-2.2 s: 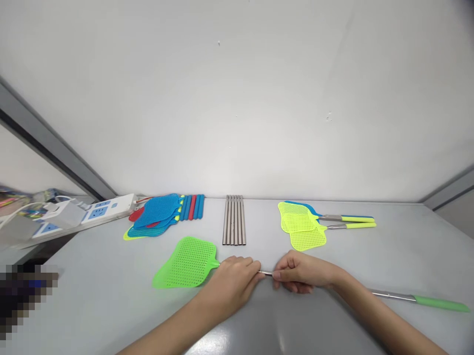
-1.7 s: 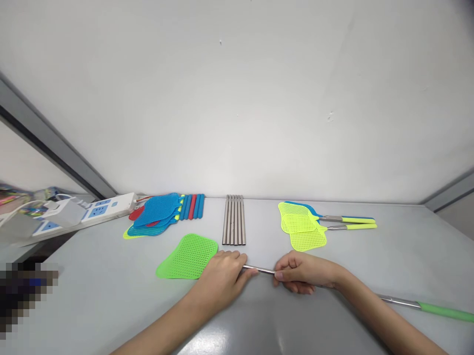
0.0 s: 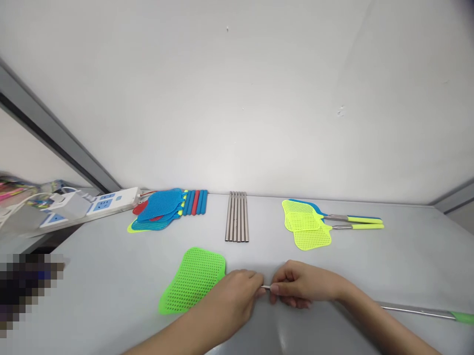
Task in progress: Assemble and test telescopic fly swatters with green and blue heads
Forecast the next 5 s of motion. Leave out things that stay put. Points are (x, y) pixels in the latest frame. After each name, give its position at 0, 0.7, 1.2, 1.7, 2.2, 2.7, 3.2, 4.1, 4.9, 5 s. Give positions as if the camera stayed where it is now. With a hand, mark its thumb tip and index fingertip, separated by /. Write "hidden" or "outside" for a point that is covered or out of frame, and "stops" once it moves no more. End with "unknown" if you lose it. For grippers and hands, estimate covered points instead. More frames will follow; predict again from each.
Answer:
green telescopic fly swatter: (270, 288) (286, 278) (283, 278) (281, 285) (279, 288) (279, 288) (283, 278) (286, 266) stops
left hand: (261, 289)/(259, 302) (261, 280)/(250, 289) (258, 279)/(247, 290) (259, 287)/(250, 298) (257, 289)/(248, 299) (261, 290)/(250, 299) (254, 279)/(247, 272) (243, 254)/(254, 247) (243, 259)/(251, 253) (243, 260)/(250, 254)
right hand: (271, 290)/(279, 308) (296, 280)/(304, 293) (290, 279)/(301, 293) (288, 287)/(301, 300) (282, 290)/(299, 302) (281, 289)/(296, 307) (286, 278)/(299, 299) (291, 267)/(302, 289) stops

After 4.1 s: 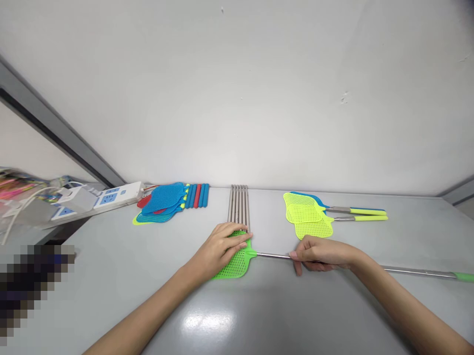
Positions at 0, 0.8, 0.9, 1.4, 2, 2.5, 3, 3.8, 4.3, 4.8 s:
left hand: (244, 245)/(255, 238) (244, 250)/(252, 244) (244, 251)/(251, 244) (243, 246)/(250, 242) (243, 257)/(249, 247) (243, 256)/(249, 249) (239, 262)/(250, 253) (235, 278)/(248, 255) (236, 290)/(252, 251) (240, 286)/(252, 244)

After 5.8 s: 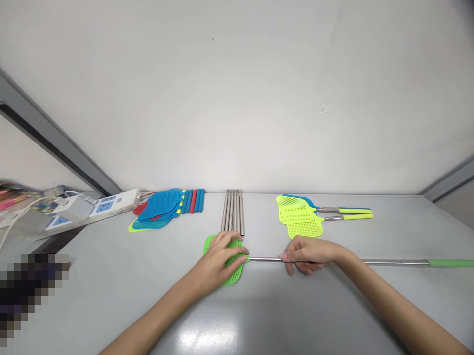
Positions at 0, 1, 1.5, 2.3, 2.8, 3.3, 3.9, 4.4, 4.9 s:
green telescopic fly swatter: (278, 259) (272, 275) (269, 283) (268, 279) (269, 283) (264, 291) (264, 294) (272, 288) (276, 266)
left hand: (244, 257)/(250, 259) (247, 278)/(242, 290) (251, 285)/(245, 295) (253, 280)/(243, 290) (255, 285)/(245, 295) (248, 289)/(238, 302) (255, 295)/(246, 305) (255, 290)/(244, 297) (243, 267)/(234, 274)
right hand: (283, 259)/(293, 276) (274, 274)/(289, 288) (272, 283)/(287, 294) (270, 282)/(275, 297) (273, 284)/(284, 301) (263, 289)/(274, 311) (265, 290)/(268, 315) (272, 298)/(279, 306) (292, 270)/(300, 276)

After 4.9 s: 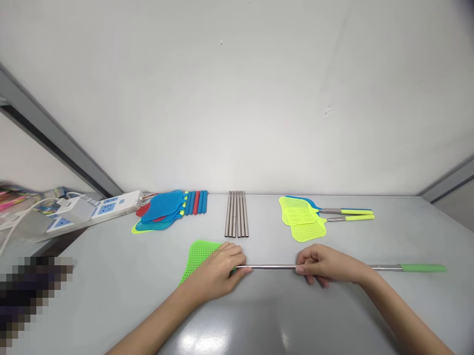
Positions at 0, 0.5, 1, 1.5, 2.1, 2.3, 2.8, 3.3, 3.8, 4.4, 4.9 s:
left hand: (248, 268)/(240, 275) (251, 266)/(246, 253) (252, 267)/(249, 248) (252, 265)/(251, 246) (257, 265)/(257, 232) unknown

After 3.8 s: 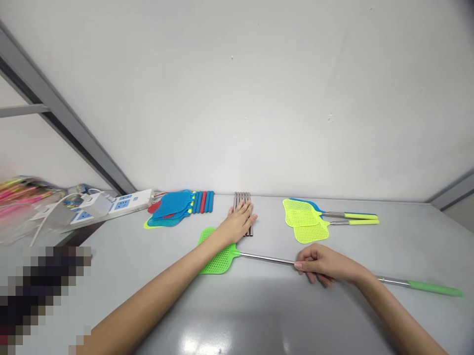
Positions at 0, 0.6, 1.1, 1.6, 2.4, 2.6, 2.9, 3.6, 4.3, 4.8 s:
green telescopic fly swatter: (281, 261) (282, 266) (281, 268) (282, 267) (282, 266) (283, 266) (282, 267) (284, 266) (287, 277) (289, 279)
left hand: (256, 217)/(255, 206) (252, 259)/(257, 242) (240, 239)/(242, 214) (241, 235)/(244, 216) (252, 237)/(258, 222) (251, 234)/(260, 224) (250, 235)/(259, 229) (260, 268)/(254, 270) (263, 280)/(249, 287) (271, 282)/(258, 290)
right hand: (296, 266)/(305, 277) (298, 270)/(306, 282) (298, 270)/(306, 283) (297, 269)/(307, 282) (297, 269)/(306, 282) (297, 269)/(307, 281) (297, 269)/(307, 282) (299, 269)/(304, 282) (298, 278)/(315, 295) (296, 279)/(314, 297)

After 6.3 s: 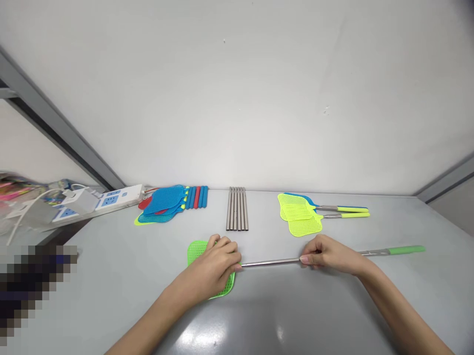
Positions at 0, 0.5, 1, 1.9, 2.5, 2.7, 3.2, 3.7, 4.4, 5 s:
green telescopic fly swatter: (283, 261) (279, 263) (283, 273) (281, 299) (284, 279) (283, 288) (283, 291) (280, 297) (277, 288) (280, 281)
left hand: (238, 262)/(232, 277) (229, 265)/(231, 278) (235, 271)/(237, 284) (262, 299)/(255, 310) (252, 282)/(245, 291) (253, 288)/(246, 299) (251, 291)/(250, 302) (261, 300)/(254, 306) (261, 291)/(257, 297) (258, 283)/(250, 292)
right hand: (301, 261)/(312, 272) (294, 262)/(309, 277) (295, 270)/(315, 288) (278, 302)/(286, 320) (292, 279)/(298, 292) (293, 288)/(303, 303) (291, 294)/(301, 308) (283, 297)/(293, 316) (280, 284)/(289, 300) (287, 286)/(294, 293)

